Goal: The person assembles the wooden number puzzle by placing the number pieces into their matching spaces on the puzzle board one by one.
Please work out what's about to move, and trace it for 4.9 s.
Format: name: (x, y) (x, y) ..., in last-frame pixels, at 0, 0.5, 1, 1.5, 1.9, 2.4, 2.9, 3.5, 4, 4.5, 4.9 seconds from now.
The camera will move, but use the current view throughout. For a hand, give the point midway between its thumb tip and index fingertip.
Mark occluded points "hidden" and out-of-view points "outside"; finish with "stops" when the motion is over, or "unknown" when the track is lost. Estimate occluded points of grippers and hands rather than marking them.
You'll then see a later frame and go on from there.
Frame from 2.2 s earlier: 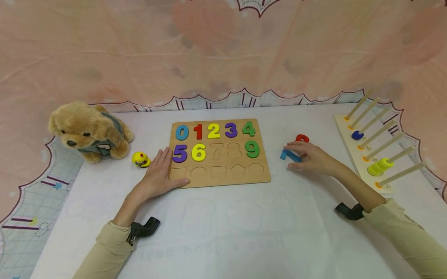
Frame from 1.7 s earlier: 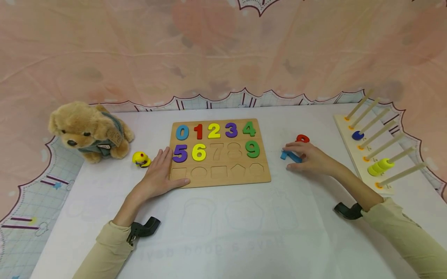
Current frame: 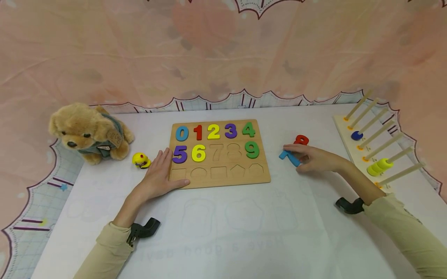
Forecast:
blue number 7 piece: (289, 157) (289, 157) (289, 155) (274, 154) (260, 152) (234, 153) (219, 151) stops
right hand: (285, 159) (286, 158) (286, 157) (268, 156) (253, 156) (226, 156) (212, 154) (209, 152) (208, 152) (222, 153) (251, 150)

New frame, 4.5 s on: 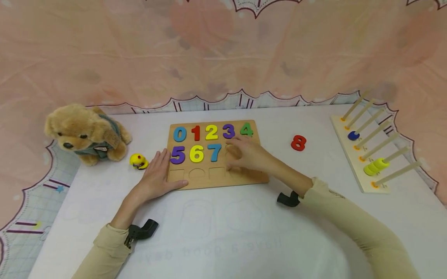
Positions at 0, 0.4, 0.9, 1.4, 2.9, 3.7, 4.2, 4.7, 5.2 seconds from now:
red number 8 piece: (298, 143) (298, 143) (298, 143) (298, 143) (299, 142) (299, 142) (299, 142) (299, 140) (288, 143)
right hand: (220, 153) (249, 150) (284, 140) (291, 139) (291, 143) (291, 143) (291, 143) (291, 142) (280, 144)

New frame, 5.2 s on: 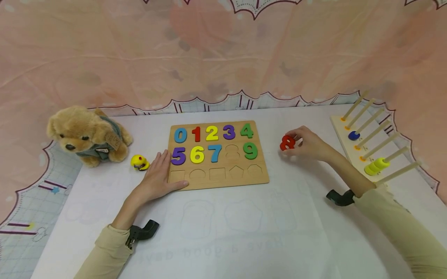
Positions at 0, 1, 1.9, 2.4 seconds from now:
red number 8 piece: (288, 143) (242, 151) (232, 152) (232, 153)
right hand: (280, 145) (234, 153) (224, 153) (223, 153)

